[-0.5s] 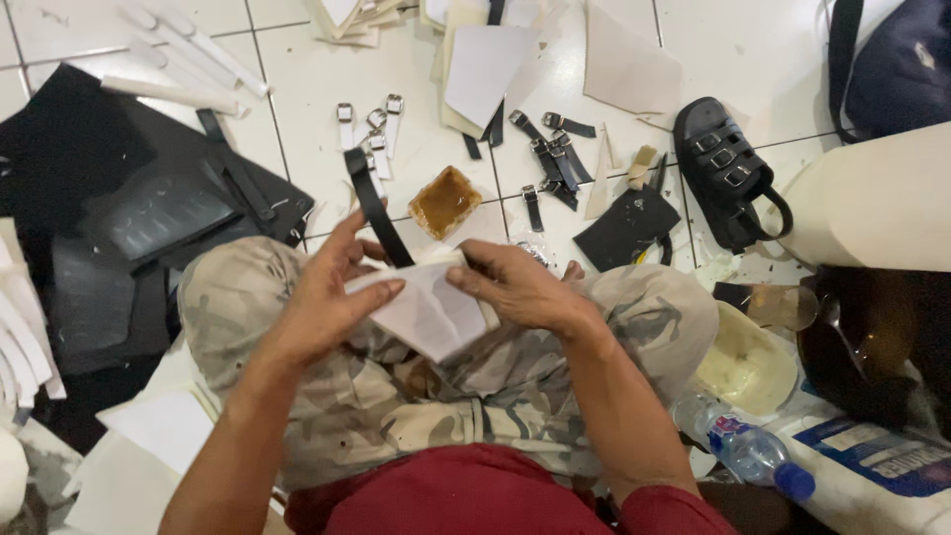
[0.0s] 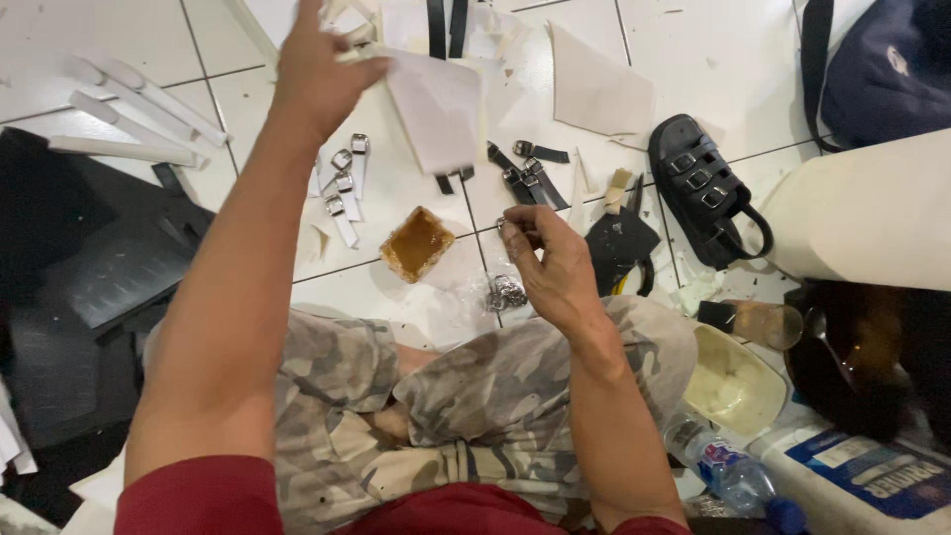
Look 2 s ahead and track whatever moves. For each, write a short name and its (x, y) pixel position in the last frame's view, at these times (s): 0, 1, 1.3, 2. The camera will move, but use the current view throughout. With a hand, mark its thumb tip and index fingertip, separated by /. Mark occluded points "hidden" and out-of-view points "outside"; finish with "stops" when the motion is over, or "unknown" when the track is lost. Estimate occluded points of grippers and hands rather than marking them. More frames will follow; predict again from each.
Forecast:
left hand: (390, 78)/(334, 1) (257, 420)/(213, 383) (269, 474)/(234, 436) outside
right hand: (508, 232)/(508, 221) (413, 311)/(418, 301) (390, 368)/(396, 350) (403, 350)/(410, 332)

